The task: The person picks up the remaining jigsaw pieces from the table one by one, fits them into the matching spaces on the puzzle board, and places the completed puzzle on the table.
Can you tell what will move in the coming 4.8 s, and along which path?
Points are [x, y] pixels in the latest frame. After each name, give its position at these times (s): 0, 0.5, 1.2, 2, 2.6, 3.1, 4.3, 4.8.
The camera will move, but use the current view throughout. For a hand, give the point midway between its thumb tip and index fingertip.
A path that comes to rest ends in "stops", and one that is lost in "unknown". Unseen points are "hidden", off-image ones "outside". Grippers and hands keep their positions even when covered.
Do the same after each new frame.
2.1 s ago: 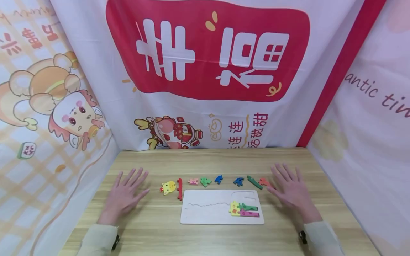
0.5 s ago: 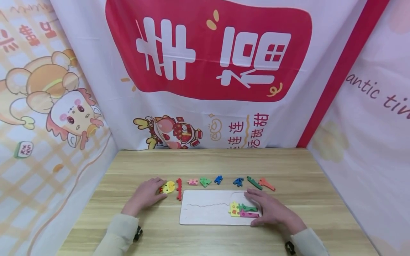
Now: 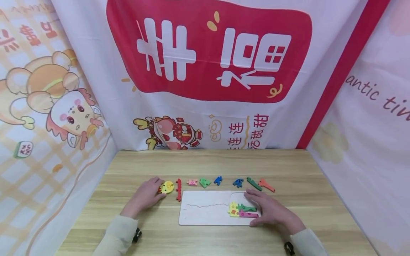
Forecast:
yellow giraffe head puzzle piece: [167, 188] [172, 186] [185, 193] [190, 204] [190, 208] stops
left hand: [163, 188] [167, 186] [181, 193] [186, 204] [186, 207] stops

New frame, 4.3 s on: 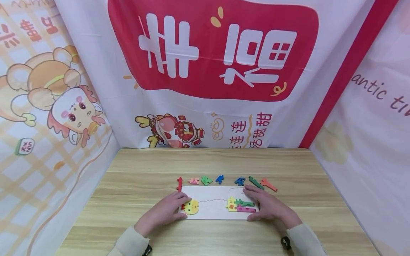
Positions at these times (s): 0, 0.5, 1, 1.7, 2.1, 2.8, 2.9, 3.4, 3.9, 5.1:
left hand: [187, 207] [189, 207] [189, 191] [191, 180] [193, 181] [196, 178] [197, 178] [195, 179] [191, 182] [187, 201]

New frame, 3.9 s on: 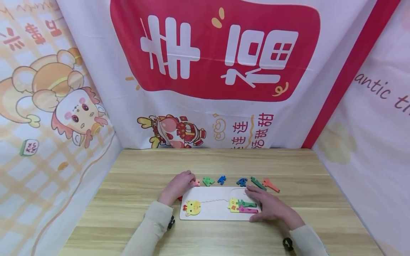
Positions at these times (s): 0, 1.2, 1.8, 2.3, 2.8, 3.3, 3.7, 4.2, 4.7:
left hand: [193, 183] [188, 202] [188, 202] unknown
right hand: [243, 203] [244, 203] [241, 194] [223, 178] [218, 180] [219, 179] [220, 176] stops

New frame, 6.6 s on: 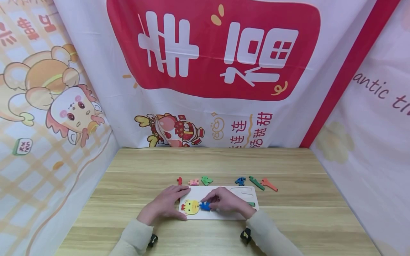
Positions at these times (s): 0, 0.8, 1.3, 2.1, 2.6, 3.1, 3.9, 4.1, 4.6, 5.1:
right hand: [203, 203] [201, 204] [201, 204] [200, 204] [199, 205] [199, 205] [201, 203] [208, 198] [239, 197] unknown

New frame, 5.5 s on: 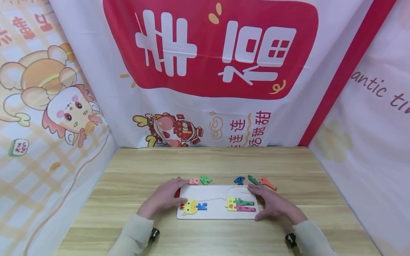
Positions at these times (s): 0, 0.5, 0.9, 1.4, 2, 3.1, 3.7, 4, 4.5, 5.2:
light pink puzzle piece: [193, 181] [193, 181] [193, 181] [193, 179] [194, 176] [201, 196] [208, 205] [209, 205] stops
left hand: [186, 190] [189, 180] [191, 180] [190, 178] [188, 177] [199, 195] [205, 206] stops

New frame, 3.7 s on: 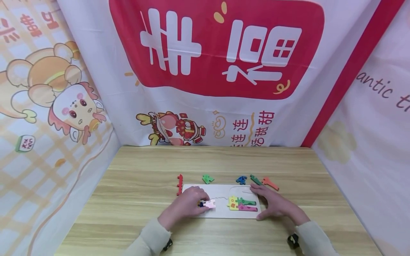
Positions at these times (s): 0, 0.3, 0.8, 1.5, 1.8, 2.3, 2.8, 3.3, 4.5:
left hand: [208, 205] [209, 205] [210, 204] [210, 204] [210, 205] [209, 206] [209, 206] [206, 201] [190, 200]

